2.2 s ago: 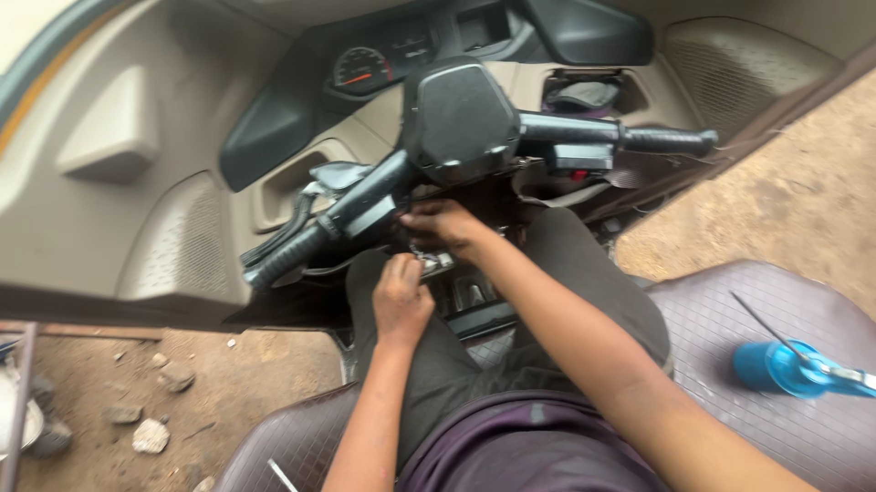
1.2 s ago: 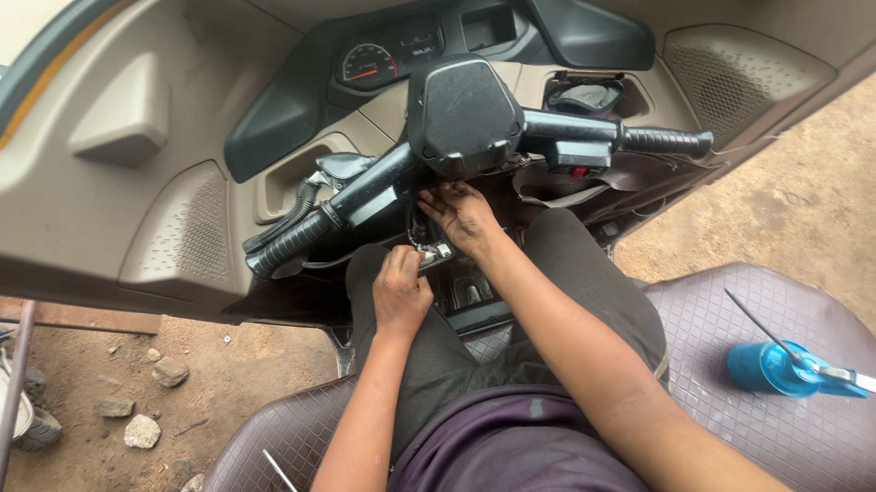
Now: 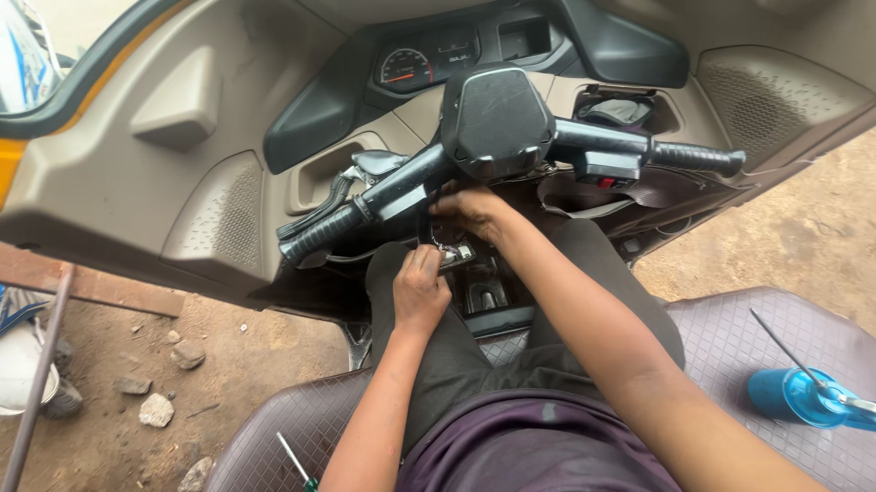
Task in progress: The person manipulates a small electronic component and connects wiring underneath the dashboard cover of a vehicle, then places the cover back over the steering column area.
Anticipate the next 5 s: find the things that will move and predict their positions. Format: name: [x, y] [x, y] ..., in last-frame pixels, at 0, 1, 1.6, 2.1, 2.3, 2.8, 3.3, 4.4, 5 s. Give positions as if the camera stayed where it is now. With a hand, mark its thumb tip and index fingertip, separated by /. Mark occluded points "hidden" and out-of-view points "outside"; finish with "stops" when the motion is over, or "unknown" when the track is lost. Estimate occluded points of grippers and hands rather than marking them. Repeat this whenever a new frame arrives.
dark cloth rag: hidden hidden hidden hidden hidden hidden [480, 258] [499, 254] [466, 216]
left hand: [434, 275]/[440, 260] [427, 274]/[428, 253] [428, 272]/[430, 243] [429, 276]/[428, 251] stops
right hand: [435, 206]/[436, 194] [448, 190]/[452, 169] [435, 231]/[431, 220] [452, 186]/[449, 168] [455, 181]/[451, 164] [435, 227]/[432, 225] [471, 228]/[472, 224] [538, 164]/[542, 164] [484, 183]/[482, 179]

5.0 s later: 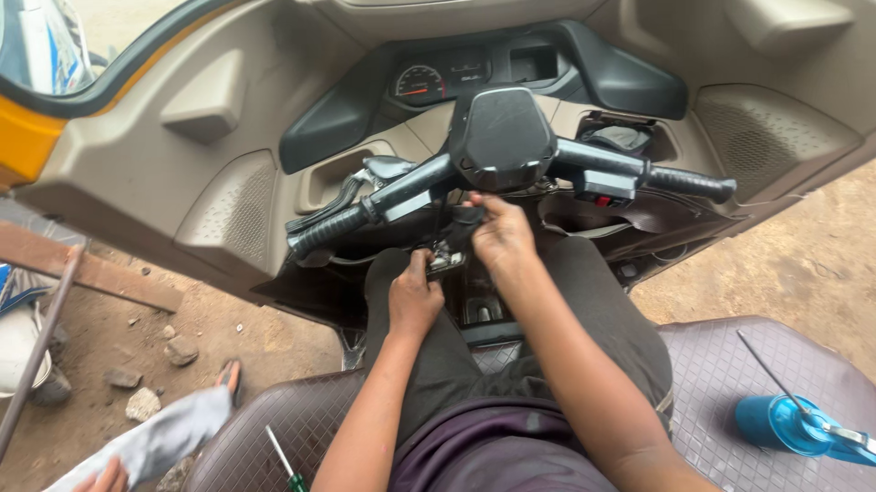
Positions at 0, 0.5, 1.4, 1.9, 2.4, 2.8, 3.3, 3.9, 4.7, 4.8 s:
small wired switch module: [443, 262] [430, 267] [453, 259] [455, 257] [454, 255] [455, 256] [455, 259] [458, 255] stops
dark cloth rag: [467, 225] [467, 225] [537, 200] [524, 210] [524, 207] [523, 210] [525, 211] [525, 210] [530, 214] [521, 218]
left hand: [429, 280]/[429, 256] [418, 285]/[417, 263] [437, 276]/[439, 255] [438, 273]/[439, 251] [439, 272]/[440, 250] [441, 271]/[441, 250] [441, 274]/[441, 253] [447, 272]/[446, 249] [484, 125]/[495, 100] [478, 111]/[484, 88]
right hand: [485, 195]/[484, 192] [478, 199]/[487, 195] [544, 179]/[554, 168] [537, 186]/[540, 173] [542, 174]/[544, 162] [543, 175]/[543, 165] [544, 179]/[545, 167] [544, 180]/[544, 167] [544, 189]/[547, 176] [532, 200]/[532, 188]

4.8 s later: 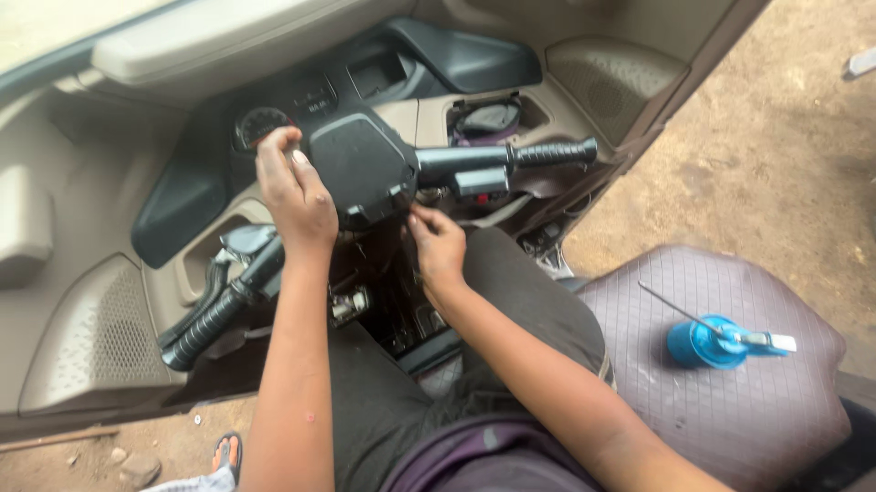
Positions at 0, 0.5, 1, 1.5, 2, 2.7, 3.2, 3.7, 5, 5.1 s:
dark cloth rag: [407, 239] [416, 186] [411, 200] [411, 202] [427, 219] [424, 224] [425, 224] [425, 216] [308, 199] [318, 216]
left hand: [299, 159]/[295, 133] [292, 170]/[294, 157] [296, 173]/[299, 160] [294, 174]/[296, 159] [295, 178]/[295, 160] [291, 180]/[289, 161] [292, 177]/[288, 156] [294, 183]/[293, 162] [271, 178]/[263, 148] [270, 177]/[262, 147]
right hand: [410, 218]/[407, 205] [412, 157]/[414, 140] [415, 184]/[411, 172] [416, 175]/[406, 158] [405, 162]/[398, 151] [410, 160]/[400, 153] [385, 132]/[380, 123] [375, 127]/[366, 117] [323, 184]/[299, 173] [335, 203]/[311, 196]

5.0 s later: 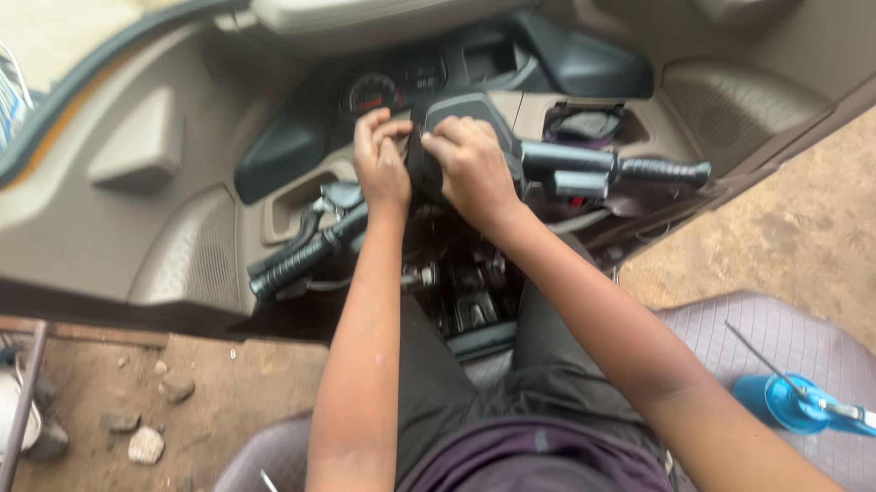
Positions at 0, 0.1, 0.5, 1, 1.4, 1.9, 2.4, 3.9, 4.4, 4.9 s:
dark cloth rag: [427, 167] [431, 186] [431, 154] [451, 179] [493, 169] [490, 212] [470, 322] [441, 289] [450, 301] [469, 284]
left hand: [386, 141]/[386, 111] [384, 140]/[386, 109] [384, 133]/[387, 106] [343, 201]/[350, 183] [291, 199]/[290, 184] [348, 298]/[340, 280] [408, 290]/[391, 261] stops
right hand: [444, 156]/[425, 141] [449, 176]/[430, 165] [450, 139]/[437, 130] [466, 158]/[449, 148] [414, 205]/[413, 198] [517, 214]/[511, 213] [455, 255]/[447, 253] [435, 273]/[425, 264] [423, 258]/[428, 248] [423, 253]/[420, 245]

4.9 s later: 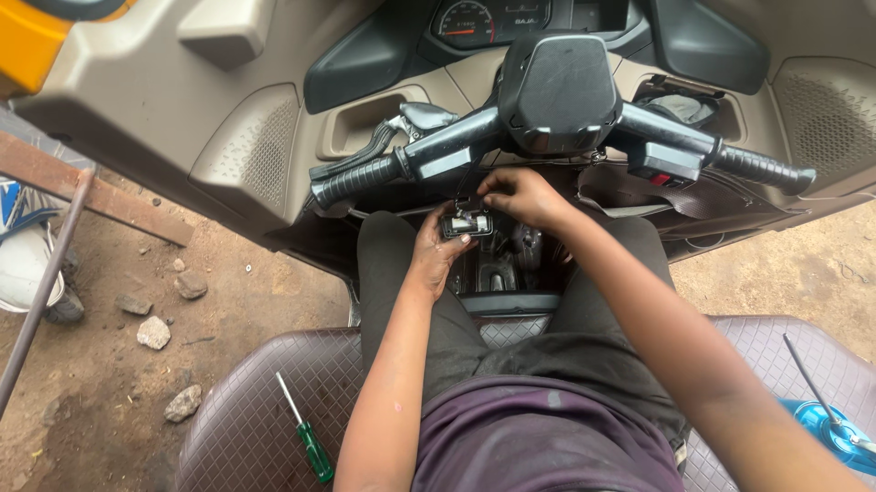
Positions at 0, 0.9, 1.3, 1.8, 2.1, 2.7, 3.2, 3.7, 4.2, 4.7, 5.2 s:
dark cloth rag: [526, 243] [522, 245] [518, 244] [514, 254] [520, 244] [515, 221] [517, 262] [528, 243] [519, 246] stops
left hand: [468, 238]/[457, 205] [471, 241]/[464, 209] [471, 242]/[464, 209] [472, 242]/[464, 211] [473, 244]/[466, 215] [504, 248]/[495, 199] [521, 238]/[510, 239] [465, 236]/[454, 225] [445, 204]/[431, 207] [464, 213]/[462, 208] [465, 220]/[466, 218]
right hand: [487, 202]/[484, 194] [482, 221]/[474, 210] [484, 220]/[475, 211] [486, 202]/[492, 195] [485, 190]/[497, 186] [565, 135]/[530, 138] [517, 208]/[507, 218] [522, 201]/[521, 192] [508, 203]/[514, 211] [506, 196]/[522, 198] [504, 201]/[517, 192]

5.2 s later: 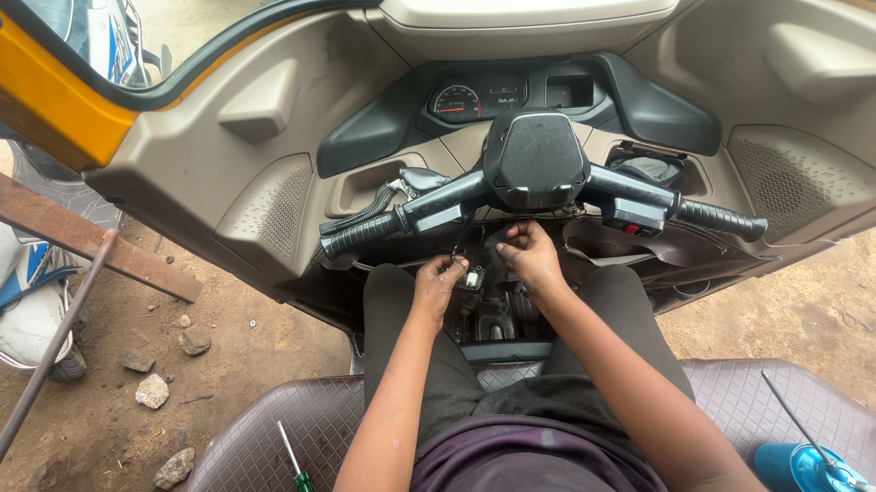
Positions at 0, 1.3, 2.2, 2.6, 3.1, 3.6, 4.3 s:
dark cloth rag: [515, 283] [511, 296] [511, 310] [508, 309] [503, 307] [499, 305] [517, 270]
left hand: [465, 262]/[466, 261] [457, 263]/[467, 268] [483, 283]/[473, 259] [489, 289]/[482, 261] [486, 285]/[480, 259] [484, 284]/[476, 263] [493, 287]/[479, 258]
right hand: [500, 245]/[510, 237] [468, 256]/[462, 253] [488, 276]/[480, 270] [500, 283]/[492, 276] [496, 278]/[490, 271] [495, 280]/[484, 270] [540, 254]/[535, 252]

